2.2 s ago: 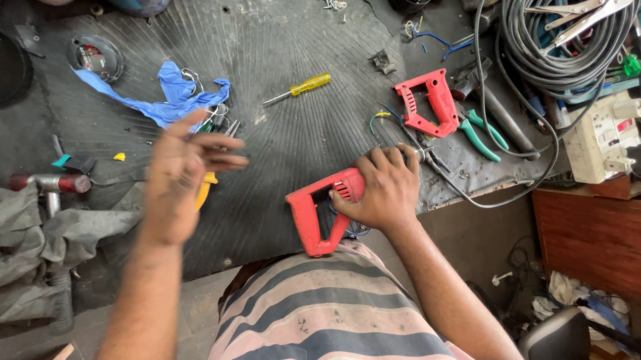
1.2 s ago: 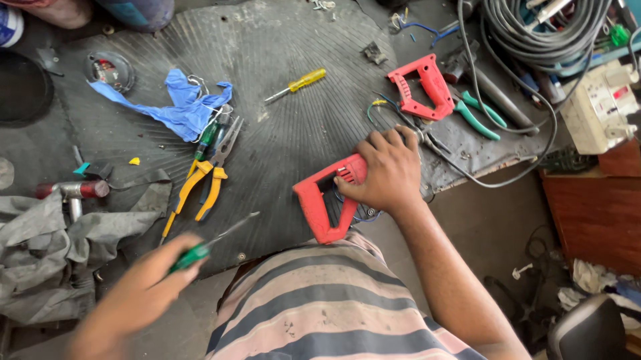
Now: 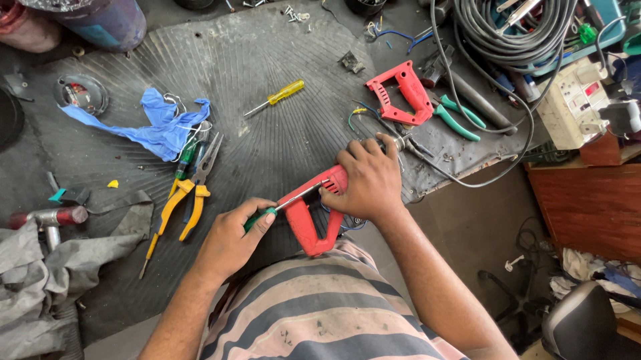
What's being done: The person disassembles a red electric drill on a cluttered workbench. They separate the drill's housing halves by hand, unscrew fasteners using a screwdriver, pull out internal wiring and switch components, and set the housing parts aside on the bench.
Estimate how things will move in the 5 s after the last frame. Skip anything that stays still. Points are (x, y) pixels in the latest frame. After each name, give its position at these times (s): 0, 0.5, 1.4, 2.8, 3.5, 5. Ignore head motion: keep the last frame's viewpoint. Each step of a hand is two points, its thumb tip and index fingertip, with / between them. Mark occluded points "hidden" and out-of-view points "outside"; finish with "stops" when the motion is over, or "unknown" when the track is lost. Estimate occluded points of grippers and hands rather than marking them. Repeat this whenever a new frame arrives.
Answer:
red electric drill: (343, 178) (343, 179) (342, 181) (342, 184) (344, 188) (348, 190)
green-handled screwdriver: (275, 209) (281, 210) (278, 210) (281, 221) (296, 236) (304, 244)
left hand: (272, 217)/(272, 205) (279, 218)/(278, 205) (276, 218)/(274, 205) (278, 226)/(266, 230) (295, 244)/(292, 250) (298, 256)/(295, 245)
right hand: (325, 193)/(343, 164) (326, 195)/(342, 165) (324, 194)/(342, 167) (325, 202)/(341, 170) (332, 207)/(339, 174) (337, 210)/(340, 176)

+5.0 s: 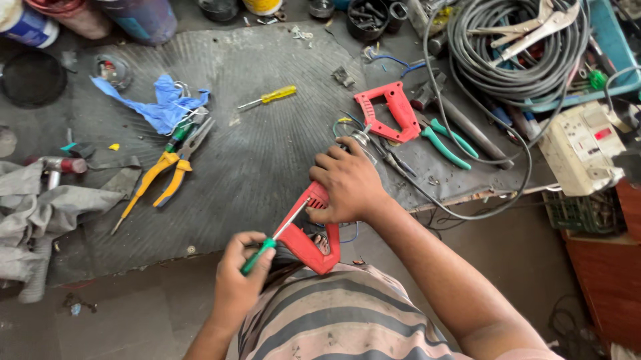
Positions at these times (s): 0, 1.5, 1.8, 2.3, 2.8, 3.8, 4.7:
left hand: (263, 249)/(264, 240) (277, 253)/(272, 260) (269, 245)/(280, 262) (281, 252)/(271, 254) (281, 250)/(284, 261) (280, 246)/(275, 249) (288, 242)/(273, 250)

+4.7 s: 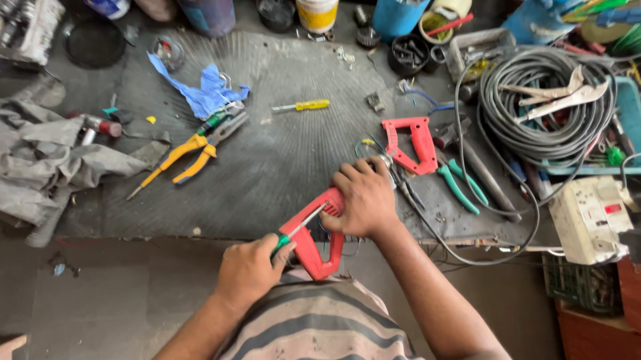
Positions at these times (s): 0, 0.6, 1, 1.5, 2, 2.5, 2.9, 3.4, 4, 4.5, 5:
red electric drill: (338, 201) (320, 195) (301, 188) (301, 188) (305, 194) (318, 178) stops
green-handled screwdriver: (287, 238) (214, 247) (268, 218) (373, 303) (350, 279) (397, 247) (354, 256) (360, 263) (355, 271) (351, 259) (349, 251)
long metal screw: hidden hidden hidden hidden hidden (271, 118) (312, 210) (314, 223) (327, 215) (328, 209) (328, 204)
left hand: (292, 246)/(276, 251) (215, 256)/(215, 261) (246, 237)/(246, 211) (306, 47)/(305, 44) (315, 40)/(302, 37) (276, 126)/(280, 115) (303, 207)/(305, 214) (317, 221)/(322, 225) (330, 220)/(337, 226) (331, 225)/(340, 229) (331, 222)/(341, 224)
right hand: (324, 216)/(339, 189) (316, 213)/(316, 182) (280, 235)/(273, 197) (351, 294)/(353, 300) (331, 269)/(331, 274) (374, 238)/(391, 237) (353, 274)/(356, 250) (360, 278)/(367, 258) (351, 283)/(358, 273) (348, 273)/(358, 268) (349, 262)/(349, 261)

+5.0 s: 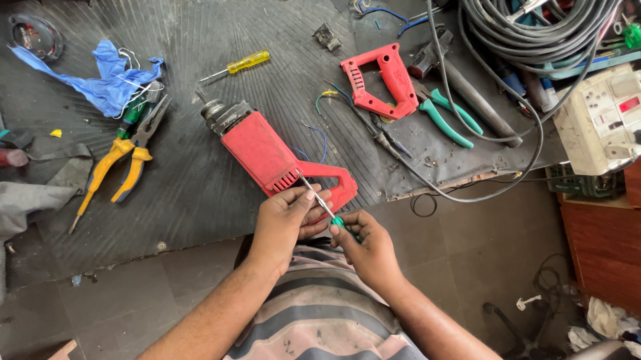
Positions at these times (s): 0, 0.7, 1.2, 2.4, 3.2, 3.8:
green-handled screwdriver: (334, 217) (338, 200) (337, 201) stops
left hand: (306, 193)/(318, 190) (311, 184)/(317, 186) (309, 187)/(316, 186) (324, 230)/(318, 179) (315, 218)/(313, 168) (315, 215)/(319, 170)
right hand: (336, 229)/(336, 227) (345, 222)/(348, 218) (350, 215)/(348, 215) (345, 220)/(351, 209) (350, 211)/(349, 207) (343, 221)/(349, 211)

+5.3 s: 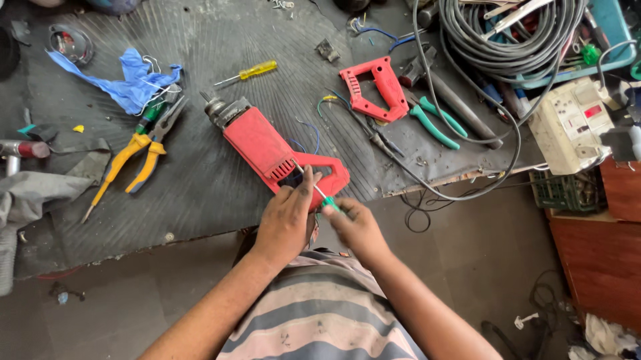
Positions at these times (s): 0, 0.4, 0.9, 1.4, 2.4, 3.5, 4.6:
red electric drill: (265, 150) (267, 148) (268, 150) (270, 149) (268, 154) (256, 150) (247, 146)
green-handled screwdriver: (325, 199) (329, 199) (325, 202) (324, 204) (239, 225) (106, 144) (106, 144)
left hand: (309, 211)/(306, 164) (308, 214)/(307, 165) (312, 213)/(303, 164) (308, 214)/(305, 167) (223, 212)/(224, 201) (217, 202)/(226, 184) (294, 165)/(295, 140)
right hand: (328, 211)/(335, 208) (340, 196)/(335, 207) (323, 206)/(334, 209) (333, 194)/(328, 217) (301, 227)/(286, 197) (297, 185)/(311, 167) (344, 179)/(337, 173)

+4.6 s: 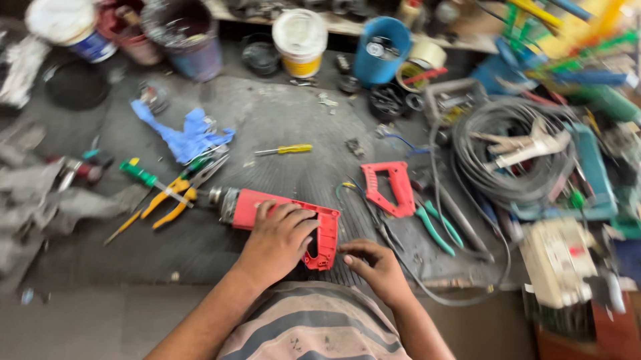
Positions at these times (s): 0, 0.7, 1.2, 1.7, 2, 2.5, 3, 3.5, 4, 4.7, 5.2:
black and teal trigger switch: (98, 156) (98, 156) (103, 156) (284, 241) (321, 263) (337, 256) (322, 246) (320, 223) stops
left hand: (306, 240)/(313, 219) (106, 191)/(86, 167) (122, 163)/(110, 150) (264, 242)/(283, 229) (307, 267)/(316, 255) (333, 265)/(329, 255) (319, 256)/(318, 254) (293, 244)/(295, 237) (278, 234)/(279, 220) (287, 229)/(286, 213) (291, 252)/(284, 239)
right hand: (347, 260)/(341, 252) (325, 228)/(323, 219) (317, 297)/(319, 288) (314, 306)/(322, 284) (315, 279)/(335, 246) (340, 270)/(343, 241) (331, 263)/(333, 236) (325, 234)/(324, 214) (328, 234)/(325, 217) stops

